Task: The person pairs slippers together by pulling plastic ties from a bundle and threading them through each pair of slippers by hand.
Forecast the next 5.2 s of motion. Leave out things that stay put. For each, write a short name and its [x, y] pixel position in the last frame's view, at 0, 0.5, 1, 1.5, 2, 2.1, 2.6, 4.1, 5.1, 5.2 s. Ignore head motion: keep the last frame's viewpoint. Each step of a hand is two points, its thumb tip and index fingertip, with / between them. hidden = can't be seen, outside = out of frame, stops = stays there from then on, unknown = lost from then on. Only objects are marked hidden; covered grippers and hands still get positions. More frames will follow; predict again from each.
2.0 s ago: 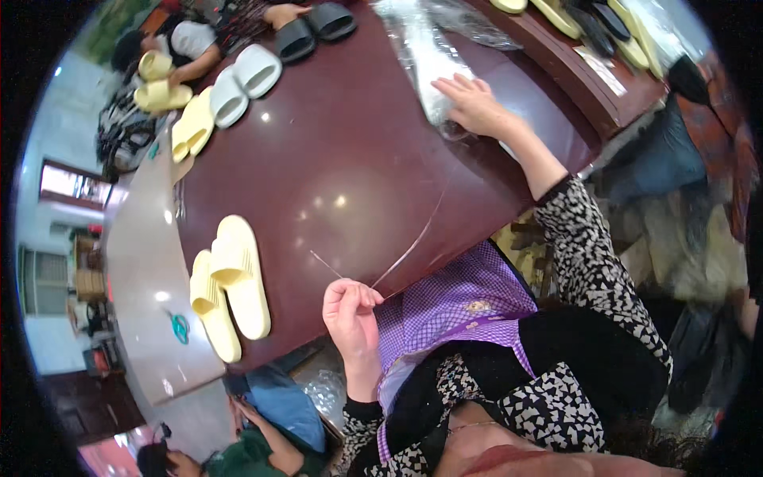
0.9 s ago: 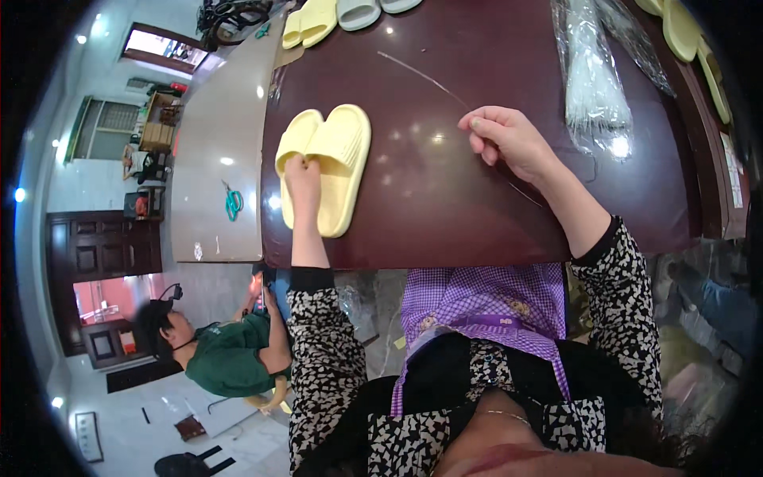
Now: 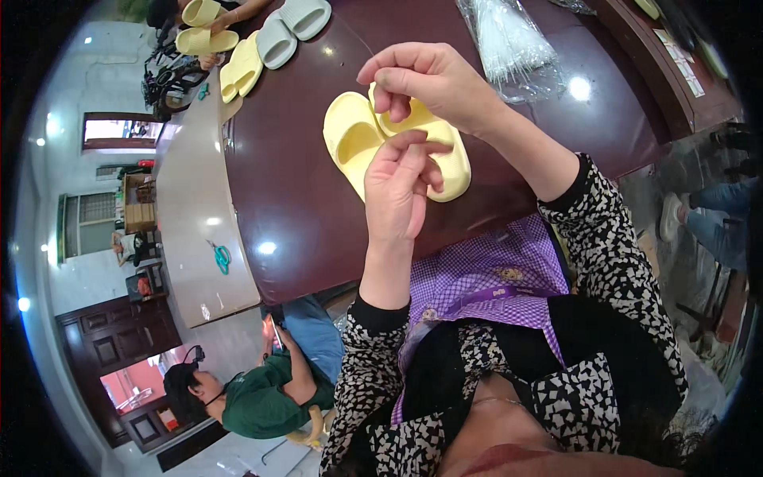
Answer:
yellow slipper: [358, 149] [358, 149] [358, 149] [358, 149] [358, 149] [358, 149] [358, 149] [358, 149] [396, 198] [395, 197]
yellow slipper: [429, 143] [429, 143] [429, 143] [429, 143] [429, 143] [429, 143] [429, 143] [429, 143] [438, 164] [437, 164]
thin clear plastic tie: [381, 119] [464, 160] [467, 244] [464, 218] [417, 142] [418, 141] [416, 135] [349, 89] [339, 129] [341, 127]
left hand: [413, 146]/[419, 138] [432, 215]/[434, 207] [441, 258]/[446, 242] [438, 228]/[437, 218] [403, 147]/[401, 145] [398, 141]/[396, 140] [398, 139]/[396, 137] [406, 137]/[405, 136] [344, 130]/[349, 121] [344, 131]/[348, 123]
right hand: [383, 78]/[364, 77] [458, 135]/[456, 144] [473, 199]/[474, 212] [463, 173]/[466, 186] [431, 113]/[432, 120] [430, 111]/[432, 118] [444, 68]/[451, 73] [362, 87]/[365, 85] [343, 121]/[340, 123] [342, 119]/[339, 121]

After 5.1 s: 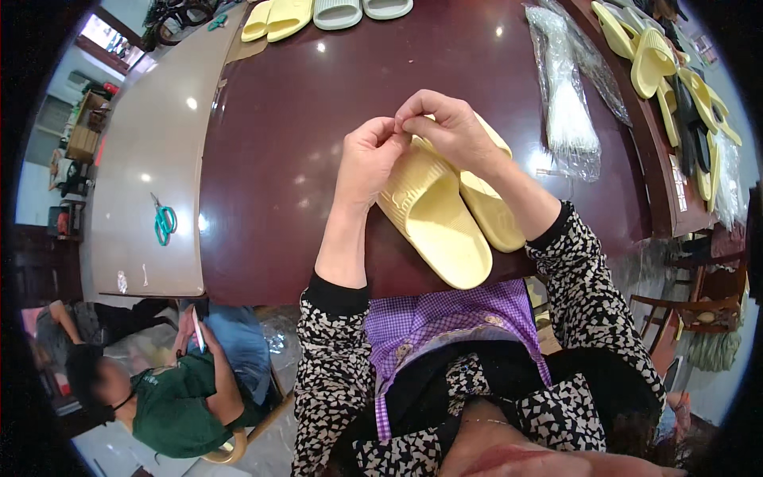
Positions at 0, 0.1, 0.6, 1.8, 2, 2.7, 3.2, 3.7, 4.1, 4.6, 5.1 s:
yellow slipper: [433, 215] [432, 214] [428, 213] [424, 213] [423, 213] [415, 220] stops
yellow slipper: [486, 197] [486, 197] [485, 191] [486, 188] [485, 189] [470, 194] [470, 190] stops
left hand: [403, 130]/[408, 124] [401, 131]/[406, 125] [386, 130]/[391, 123] [374, 128]/[384, 129] [373, 130]/[384, 130] [384, 132]/[387, 128] stops
right hand: [409, 121]/[405, 121] [409, 118]/[406, 118] [408, 113]/[401, 113] [401, 126]/[396, 122] [400, 127]/[397, 123] [407, 132]/[404, 129] [404, 132]/[403, 130] stops

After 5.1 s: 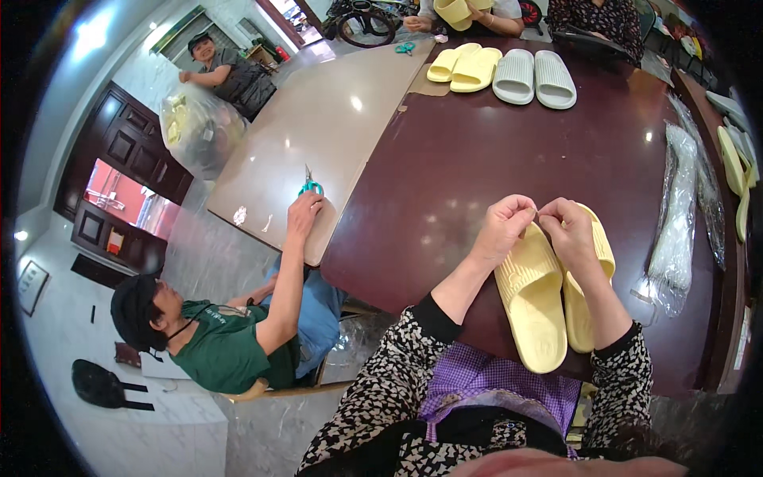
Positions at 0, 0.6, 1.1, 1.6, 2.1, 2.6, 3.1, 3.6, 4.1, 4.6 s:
yellow slipper: [531, 296] [531, 297] [531, 297] [537, 296] [532, 289] [553, 304] hidden hidden hidden hidden
yellow slipper: [584, 284] [585, 285] [587, 284] [587, 281] [595, 267] [617, 284] hidden hidden hidden hidden
left hand: [531, 211]/[535, 211] [533, 216]/[535, 216] [532, 210]/[534, 208] [520, 200]/[522, 199] [517, 192]/[518, 191] [486, 174]/[491, 172] [491, 177]/[497, 178] [495, 182]/[499, 183] [492, 183]/[497, 183] [487, 182]/[492, 185]
right hand: [545, 218]/[546, 216] [545, 217]/[545, 216] [542, 215]/[543, 212] [585, 244]/[588, 235] [555, 273]/[570, 272] [583, 281]/[589, 284] unknown

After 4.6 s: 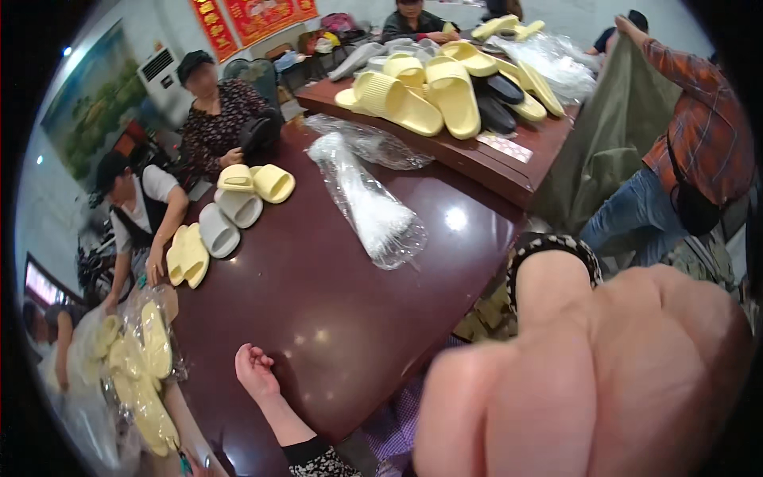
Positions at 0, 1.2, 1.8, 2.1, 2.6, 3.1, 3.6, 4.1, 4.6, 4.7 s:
left hand: [243, 348]/[247, 345] [249, 347]/[253, 343] [241, 346]/[246, 342] [122, 457]/[105, 410] [184, 462]/[185, 448] [195, 454]/[191, 445] [197, 458]/[191, 450] [198, 464]/[189, 455] [211, 470]/[183, 454] [323, 308]/[317, 303]
right hand: [641, 445]/[600, 455] [551, 410]/[455, 419] [599, 406]/[496, 430] [633, 392]/[539, 424] [661, 378]/[589, 412] [687, 325]/[670, 344] [692, 268]/[692, 255] [386, 127]/[368, 116] [385, 180]/[381, 175] [383, 189]/[381, 183]

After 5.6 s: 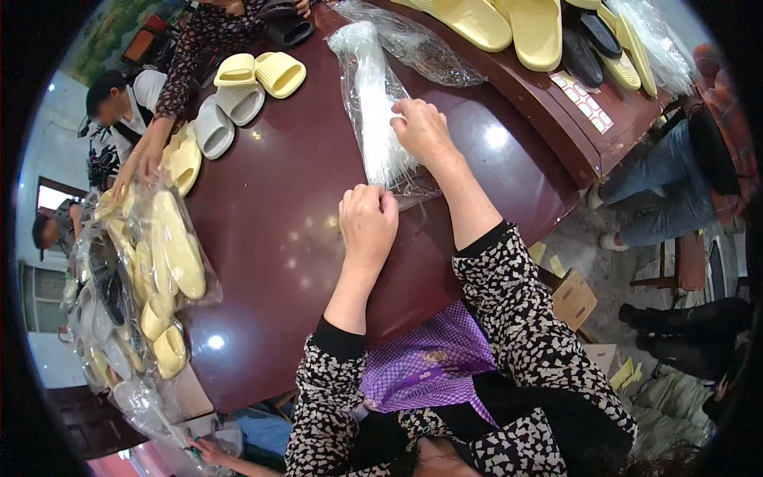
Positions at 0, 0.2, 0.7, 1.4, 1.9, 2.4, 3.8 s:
thin clear plastic tie: hidden [386, 194] [395, 262] [316, 307] [295, 231] [335, 180] [338, 197]
left hand: [386, 194]/[382, 199] [391, 214]/[388, 220] [385, 326]/[382, 327] [311, 343]/[309, 349] [227, 273]/[244, 265] [356, 215]/[346, 177] [324, 201]/[331, 187]
right hand: [398, 120]/[399, 109] [393, 127]/[393, 108] [395, 127]/[394, 106] [375, 140]/[364, 127] [358, 181]/[359, 184] [360, 165]/[358, 170] [347, 196]/[350, 200]

